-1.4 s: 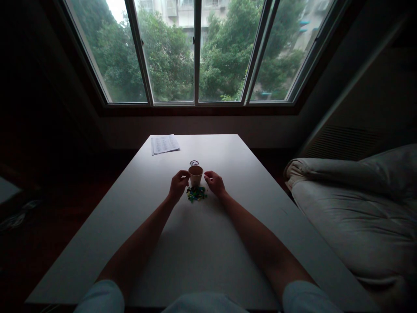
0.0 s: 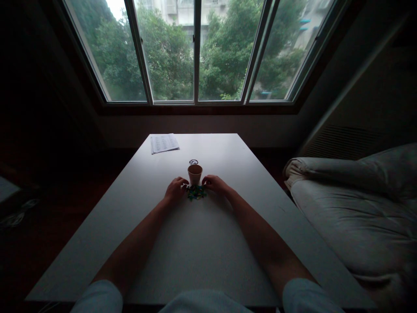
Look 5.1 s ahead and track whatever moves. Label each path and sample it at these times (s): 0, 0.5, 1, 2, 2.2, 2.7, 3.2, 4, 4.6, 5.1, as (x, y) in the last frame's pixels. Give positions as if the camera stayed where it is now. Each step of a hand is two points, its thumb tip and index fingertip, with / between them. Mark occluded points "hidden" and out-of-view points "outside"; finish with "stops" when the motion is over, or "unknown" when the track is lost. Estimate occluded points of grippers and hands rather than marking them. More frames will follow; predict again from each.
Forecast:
small dark bead: (203, 185) (208, 174) (201, 166) hidden hidden hidden hidden hidden hidden hidden
small dark bead: hidden hidden hidden hidden (203, 188) (203, 183) (201, 172) (201, 168) hidden hidden
left hand: (185, 186)/(189, 184) (186, 187)/(190, 186) (191, 188)/(193, 188) (193, 195)/(197, 191) (193, 194)/(197, 191) (194, 194)/(195, 190) (195, 194)/(196, 192) (190, 186)/(192, 185) stops
right hand: (205, 186)/(203, 185) (209, 174)/(209, 172) (202, 167)/(201, 166) (205, 190)/(203, 188) (204, 190)/(203, 188) (205, 184)/(203, 184) (200, 173)/(201, 172) (202, 169)/(201, 169) (194, 182)/(196, 183) (194, 183)/(194, 183)

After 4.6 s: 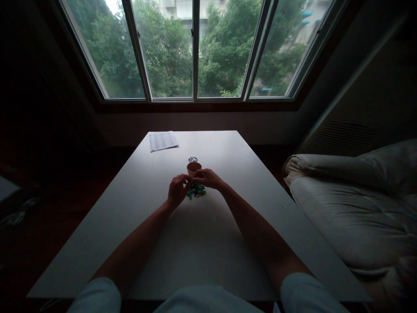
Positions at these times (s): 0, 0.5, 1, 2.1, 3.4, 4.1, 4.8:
small dark bead: hidden hidden hidden hidden (194, 187) (189, 177) (192, 166)
left hand: (191, 182)/(191, 181) (191, 182)/(192, 181) (189, 181)/(191, 181) (198, 196)/(198, 194) (195, 191)/(196, 192) (189, 180)/(190, 179) (192, 174)/(193, 164)
right hand: (193, 180)/(195, 180) (193, 180)/(194, 181) (195, 176)/(196, 176) (206, 166)/(205, 167) (211, 172)/(210, 173) stops

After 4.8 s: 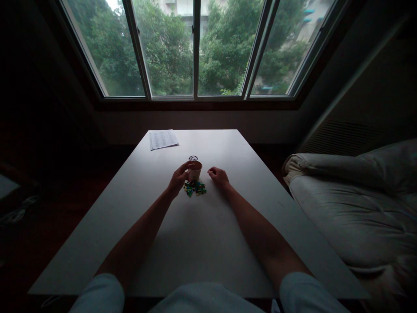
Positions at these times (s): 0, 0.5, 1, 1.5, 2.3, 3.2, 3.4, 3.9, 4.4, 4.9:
left hand: (191, 172)/(193, 162) (184, 178)/(188, 177) (184, 185)/(188, 182) stops
right hand: (209, 172)/(208, 173) (205, 181)/(202, 181) (204, 184)/(202, 183) (204, 181)/(203, 180) (202, 183)/(200, 182) (203, 180)/(202, 180) (202, 179)/(202, 179) (203, 180)/(202, 180) (204, 176)/(204, 177) (204, 163)/(203, 163)

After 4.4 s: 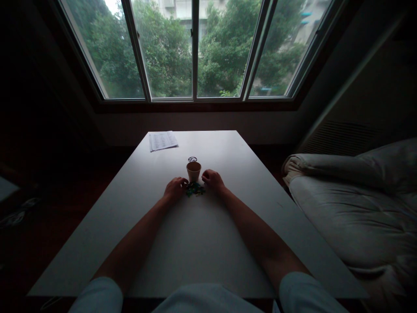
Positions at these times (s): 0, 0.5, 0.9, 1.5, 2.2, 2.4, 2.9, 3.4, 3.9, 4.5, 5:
small dark bead: (203, 180) (205, 184) (205, 184) (203, 182) (203, 170) (201, 166) hidden hidden hidden hidden hidden
small green bead: hidden hidden hidden hidden hidden hidden hidden (185, 179) (190, 169) (183, 187) (183, 187)
left hand: (185, 185)/(188, 184) (186, 186)/(189, 183) (187, 186)/(190, 183) (185, 186)/(189, 183) (186, 189)/(187, 185) (186, 188)/(186, 186) (185, 186)/(187, 186) (185, 178)/(187, 177) (187, 174)/(192, 169) (183, 178)/(186, 177) (179, 189)/(183, 188)
right hand: (204, 177)/(204, 178) (203, 164)/(202, 164) (207, 164)/(204, 163) (206, 183)/(203, 182) (204, 170)/(204, 169) (203, 166)/(202, 165) (203, 165)/(201, 163) (208, 168)/(207, 167) (209, 170)/(208, 170) (205, 180)/(203, 179) (205, 184)/(203, 184)

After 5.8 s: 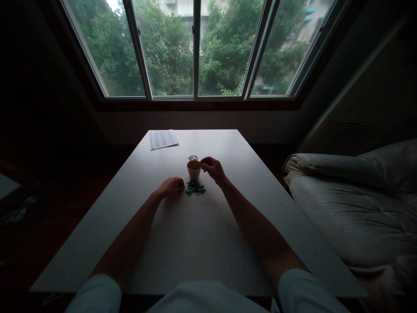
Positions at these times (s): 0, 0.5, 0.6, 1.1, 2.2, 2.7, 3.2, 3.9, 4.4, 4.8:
small green bead: (183, 186) (183, 184) (183, 182) (188, 176) hidden hidden hidden hidden hidden hidden
small dark bead: hidden hidden hidden hidden hidden hidden (199, 183) (195, 169) hidden hidden
small dark bead: hidden hidden hidden hidden hidden hidden hidden hidden (191, 184) (190, 174)
left hand: (182, 189)/(184, 188) (182, 184)/(184, 184) (183, 183)/(185, 182) (188, 177)/(188, 176) (187, 184)/(189, 182) (189, 188)/(191, 184) (190, 190)/(189, 186) (191, 191)/(190, 188) (191, 188)/(192, 188) (190, 178)/(192, 177)
right hand: (202, 165)/(201, 163) (205, 163)/(203, 162) (206, 164)/(204, 163) (208, 171)/(206, 171) (201, 184)/(200, 182) (199, 187)/(197, 183) (202, 185)/(199, 184) (195, 170)/(196, 171) (203, 162)/(202, 164) (208, 167)/(208, 168)

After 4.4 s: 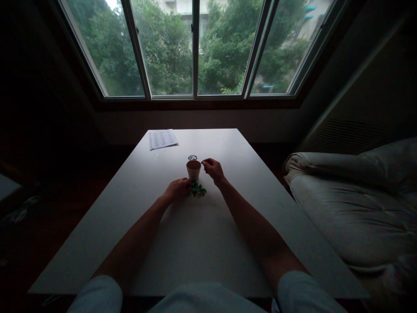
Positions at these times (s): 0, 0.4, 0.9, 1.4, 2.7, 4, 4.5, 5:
small dark bead: (190, 183) (189, 174) (190, 161) hidden hidden hidden hidden hidden
small dark bead: hidden hidden hidden (203, 181) (198, 164) hidden hidden hidden
left hand: (190, 188)/(191, 188) (190, 178)/(191, 176) (192, 164)/(192, 160) (187, 178)/(189, 179) (189, 193)/(189, 191) (186, 187)/(186, 184) stops
right hand: (202, 162)/(202, 164) (208, 166)/(207, 168) (207, 168)/(206, 170) (203, 182)/(203, 181) (198, 165)/(198, 165) (208, 190)/(204, 183) (205, 188)/(202, 184) (207, 185)/(203, 184)

